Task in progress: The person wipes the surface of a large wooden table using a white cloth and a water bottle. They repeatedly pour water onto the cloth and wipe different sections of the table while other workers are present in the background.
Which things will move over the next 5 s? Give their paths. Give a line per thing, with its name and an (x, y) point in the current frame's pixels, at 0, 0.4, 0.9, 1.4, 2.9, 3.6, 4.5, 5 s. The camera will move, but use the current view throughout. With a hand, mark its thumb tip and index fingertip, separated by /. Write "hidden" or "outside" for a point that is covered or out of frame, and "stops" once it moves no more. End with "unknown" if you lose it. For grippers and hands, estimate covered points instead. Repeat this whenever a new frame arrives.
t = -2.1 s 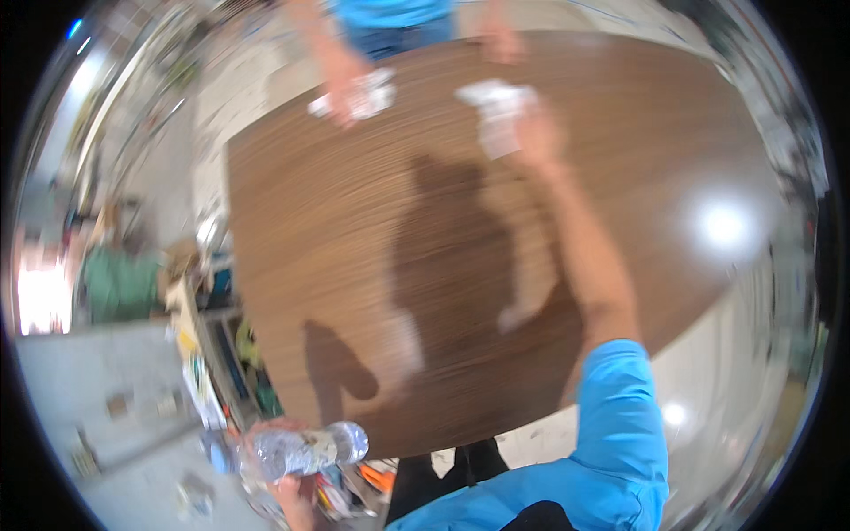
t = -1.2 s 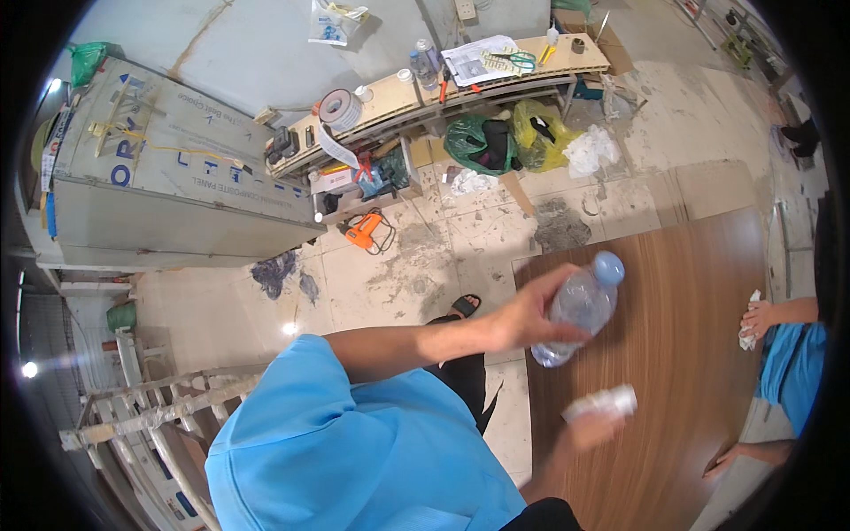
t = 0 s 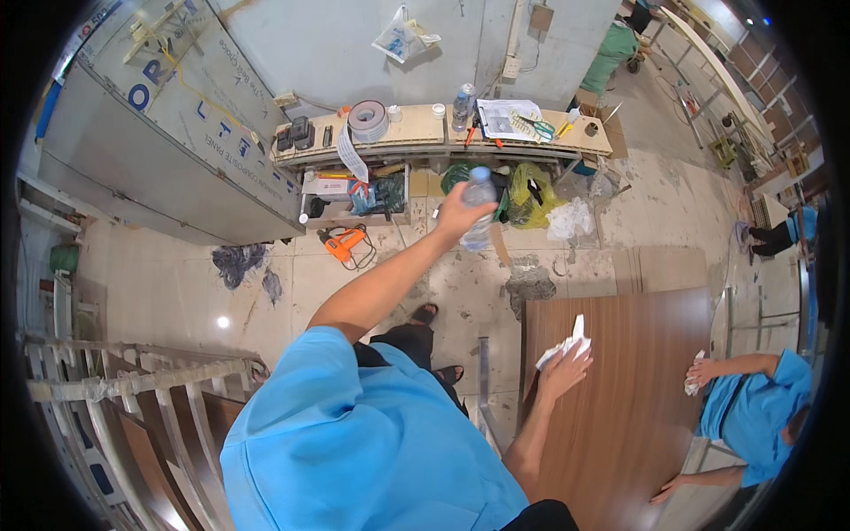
white wiping cloth: (566, 348) (596, 330) (605, 353) (605, 350) (614, 442) (597, 341) (686, 369) hidden
plastic bottle with pale blue cap: (477, 208) (399, 151) (411, 111) (414, 111) (414, 111) hidden hidden hidden
left hand: (495, 205)/(478, 185) (409, 150)/(391, 143) (422, 113)/(407, 108) (416, 163)/(399, 158) (454, 220)/(446, 226) (577, 182)/(573, 186) (658, 184)/(651, 184) (691, 220)/(686, 218)
right hand: (563, 354)/(584, 345) (594, 330)/(613, 331) (597, 352)/(612, 355) (591, 367)/(606, 371) (613, 434)/(619, 444) (594, 349)/(608, 363) (683, 364)/(689, 377) (728, 317)/(730, 323)

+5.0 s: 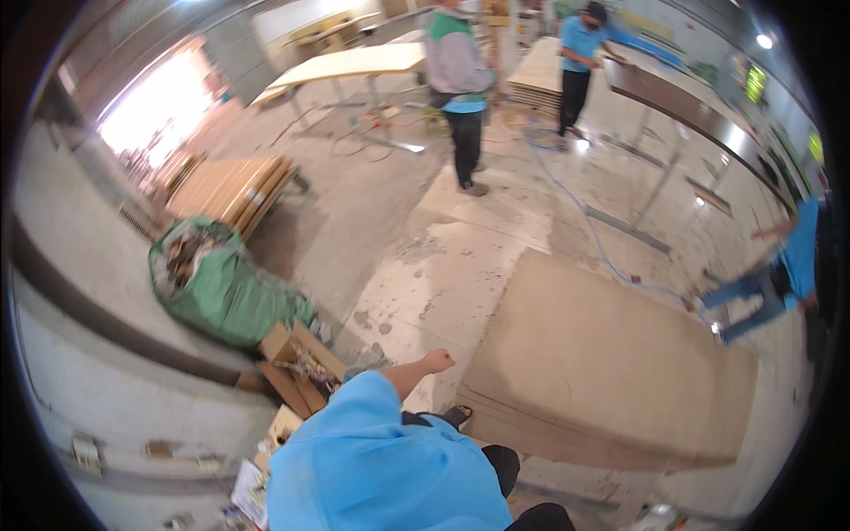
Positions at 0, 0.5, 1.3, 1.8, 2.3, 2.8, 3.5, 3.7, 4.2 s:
left hand: (454, 363)/(449, 362) (511, 351)/(502, 351) (594, 386)/(584, 386) (720, 399)/(713, 397) (753, 413)/(746, 408) (767, 425)/(763, 417) unknown
right hand: (584, 481)/(599, 470) (633, 428)/(643, 411) unknown

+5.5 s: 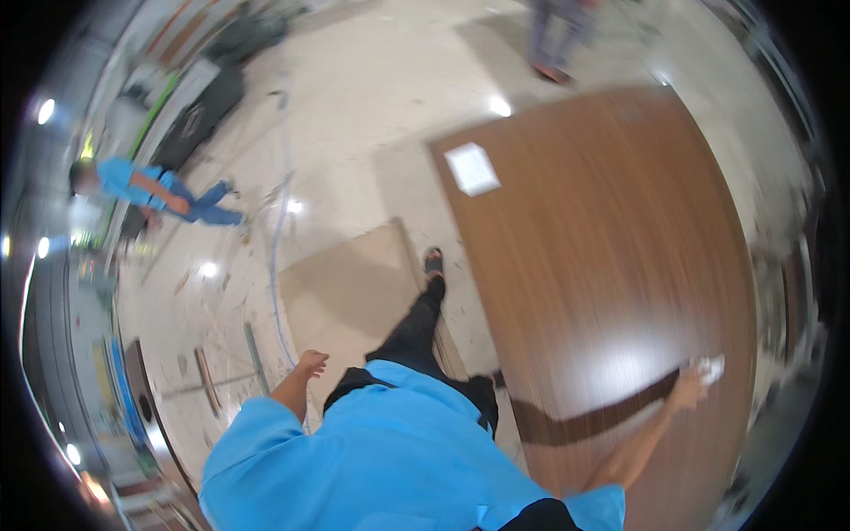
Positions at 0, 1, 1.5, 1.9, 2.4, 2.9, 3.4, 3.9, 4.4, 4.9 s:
white wiping cloth: (708, 370) (360, 86) (278, 56) (260, 61) (194, 140) (158, 203) hidden hidden hidden hidden
left hand: (331, 353)/(328, 357) (329, 259)/(337, 264) (330, 219)/(341, 225) (289, 218)/(298, 221) (238, 221)/(244, 222) (175, 281)/(179, 287) (131, 342)/(130, 349) (139, 364)/(141, 372) (141, 395)/(143, 401) (142, 395)/(143, 395)
right hand: (690, 355)/(704, 358) (328, 64)/(326, 59) (269, 54)/(271, 59) (253, 61)/(261, 61) (258, 121)/(269, 120) (159, 200)/(160, 200) (151, 239)/(157, 235) (141, 281)/(146, 278) (133, 325)/(136, 323) (142, 375)/(146, 373)

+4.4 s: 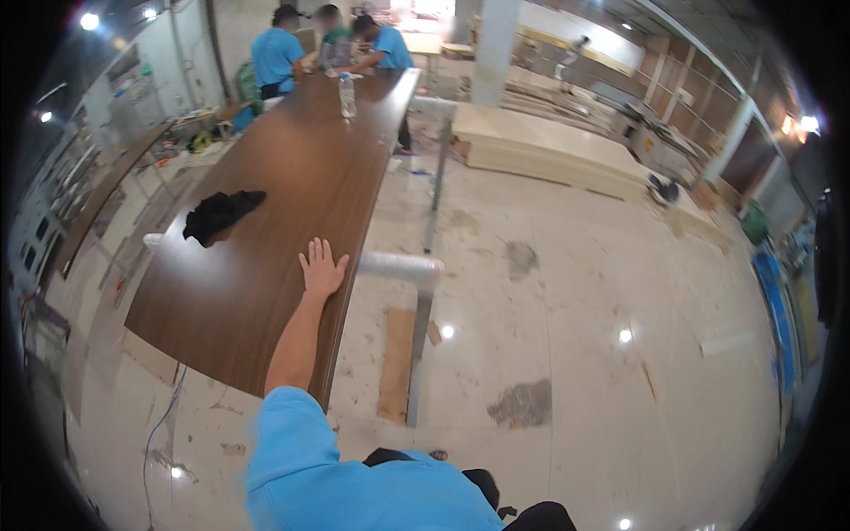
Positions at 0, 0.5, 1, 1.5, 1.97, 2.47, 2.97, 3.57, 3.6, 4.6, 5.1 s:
white wiping cloth: hidden hidden (575, 208) (529, 174) (484, 145) (436, 147) (414, 390) outside outside (99, 383) (72, 337)
plastic bottle with bright blue cap: (347, 96) (347, 96) (347, 96) (341, 100) (369, 103) (456, 205) (457, 405) outside outside (88, 396) (60, 349)
left hand: (342, 258)/(319, 241) (309, 256)/(291, 255) (347, 126)/(320, 131) (349, 99)/(330, 102) (362, 101)/(356, 105) (465, 214)/(435, 214) (475, 392)/(441, 416) outside outside (97, 404)/(93, 401) (67, 353)/(64, 351)
right hand: (568, 504)/(566, 506) (620, 360)/(613, 369) (575, 207)/(574, 208) (563, 199)/(567, 210) (484, 139)/(478, 143) (439, 142)/(425, 149) (427, 379)/(413, 387) outside outside (97, 383)/(99, 384) (71, 337)/(73, 339)

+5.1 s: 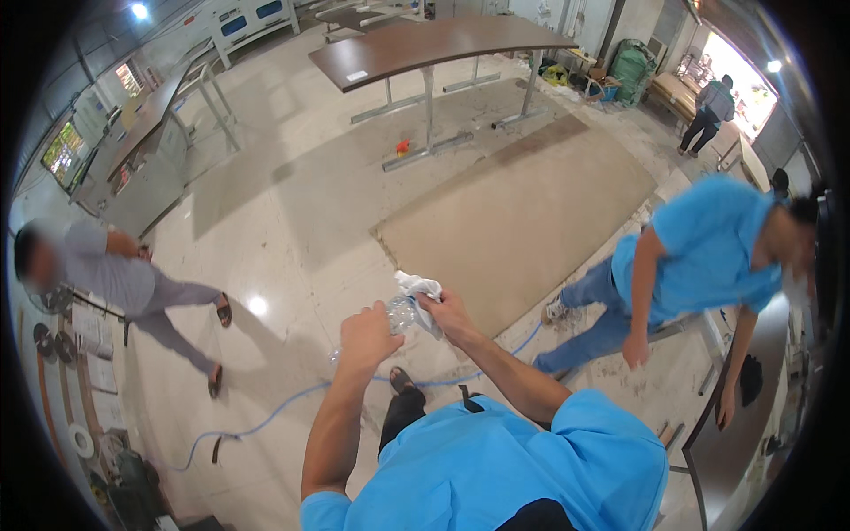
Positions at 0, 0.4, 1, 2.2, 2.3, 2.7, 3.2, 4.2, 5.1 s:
white wiping cloth: (420, 293) (401, 197) (347, 95) (409, 49) (350, 67) (348, 77) (412, 69) (386, 55) (369, 68)
plastic bottle with bright blue cap: (382, 323) (352, 202) (319, 101) (319, 49) (323, 47) (322, 49) (320, 46) (310, 50) (306, 38)
left hand: (399, 338)/(379, 316) (370, 212)/(369, 199) (320, 107)/(312, 100) (322, 49)/(321, 49) (325, 47)/(323, 48) (323, 50)/(324, 49) (320, 46)/(323, 46) (313, 50)/(314, 52) (304, 34)/(310, 36)
right hand: (417, 294)/(413, 293) (399, 192)/(395, 194) (349, 90)/(346, 92) (380, 61)/(386, 59) (365, 70)/(369, 63) (364, 80)/(372, 71) (398, 78)/(406, 72) (376, 62)/(381, 57) (362, 75)/(367, 68)

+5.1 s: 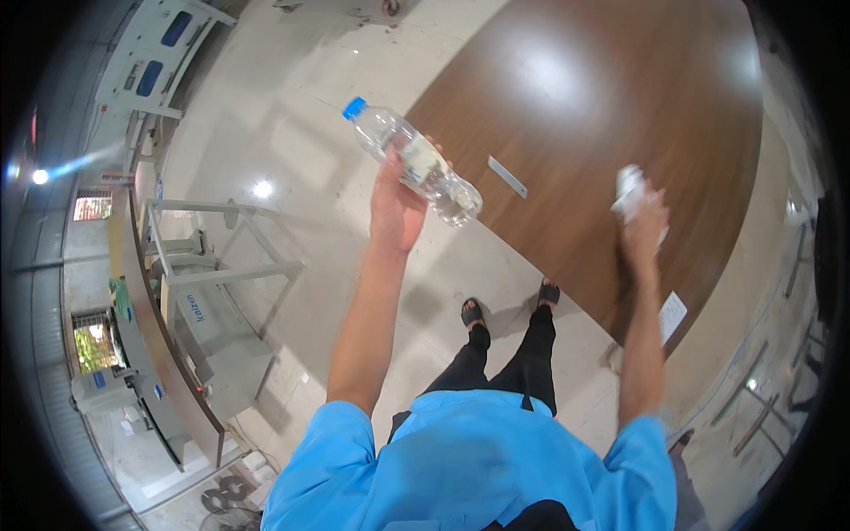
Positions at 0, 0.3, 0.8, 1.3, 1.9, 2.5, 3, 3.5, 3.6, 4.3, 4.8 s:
white wiping cloth: (634, 196) (666, 216) (681, 202) (657, 110) (603, 190) (636, 166) (533, 86) (540, 81) (494, 125) (599, 4) (597, 10)
plastic bottle with bright blue cap: (416, 162) (368, 181) (350, 229) (342, 184) (348, 132) (328, 92) (305, 88) (341, 29) (349, 18) outside outside
left hand: (394, 153)/(410, 132) (351, 166)/(363, 154) (334, 214)/(342, 200) (321, 171)/(335, 162) (332, 116)/(349, 108) (313, 86)/(338, 71) (293, 84)/(304, 71) (339, 29)/(352, 22) (349, 17)/(362, 11) outside outside
right hand: (624, 222)/(628, 196) (653, 220)/(664, 200) (658, 196)/(668, 189) (625, 120)/(633, 118) (620, 201)/(636, 181) (622, 166)/(637, 161) (525, 104)/(529, 81) (526, 99)/(535, 78) (487, 135)/(499, 112) (591, 13)/(598, 7) (602, 16)/(617, 17)

